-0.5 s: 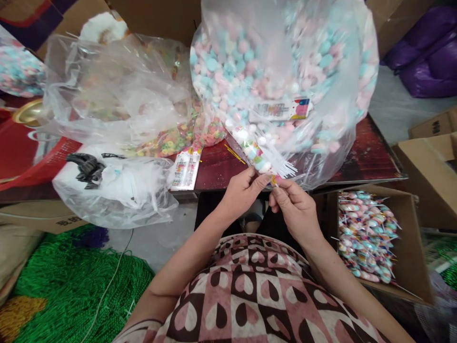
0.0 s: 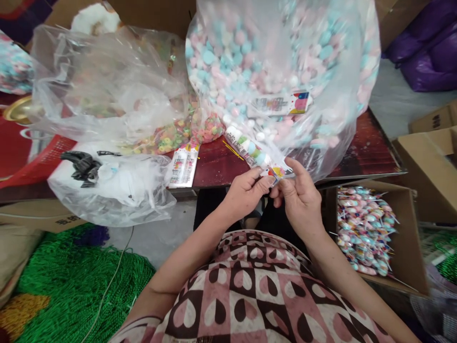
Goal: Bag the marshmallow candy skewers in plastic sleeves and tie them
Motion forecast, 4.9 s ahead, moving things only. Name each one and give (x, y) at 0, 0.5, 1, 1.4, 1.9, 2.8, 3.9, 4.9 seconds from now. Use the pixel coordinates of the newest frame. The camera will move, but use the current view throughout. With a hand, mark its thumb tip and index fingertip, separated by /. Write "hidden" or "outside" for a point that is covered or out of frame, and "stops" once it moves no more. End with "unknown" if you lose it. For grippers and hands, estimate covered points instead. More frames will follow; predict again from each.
marshmallow skewer in printed plastic sleeve: (257, 154) (257, 153) (239, 150) (259, 170) (247, 151) (183, 148) (185, 147) (203, 143)
gold twist tie: hidden hidden hidden hidden hidden (232, 151) (222, 151) (208, 161)
left hand: (275, 176)/(271, 184) (268, 170)/(269, 170) (257, 163)/(268, 177) (259, 194)/(264, 214) (239, 173)/(242, 185) (188, 158)/(200, 170) (191, 158)/(201, 170) (210, 160)/(212, 170)
right hand: (281, 179)/(281, 161) (275, 180)/(269, 172) (260, 187)/(259, 193) (256, 175)/(243, 164) (233, 167)/(236, 159) (235, 144)/(236, 147) (230, 156)/(230, 157) (219, 165)/(219, 166)

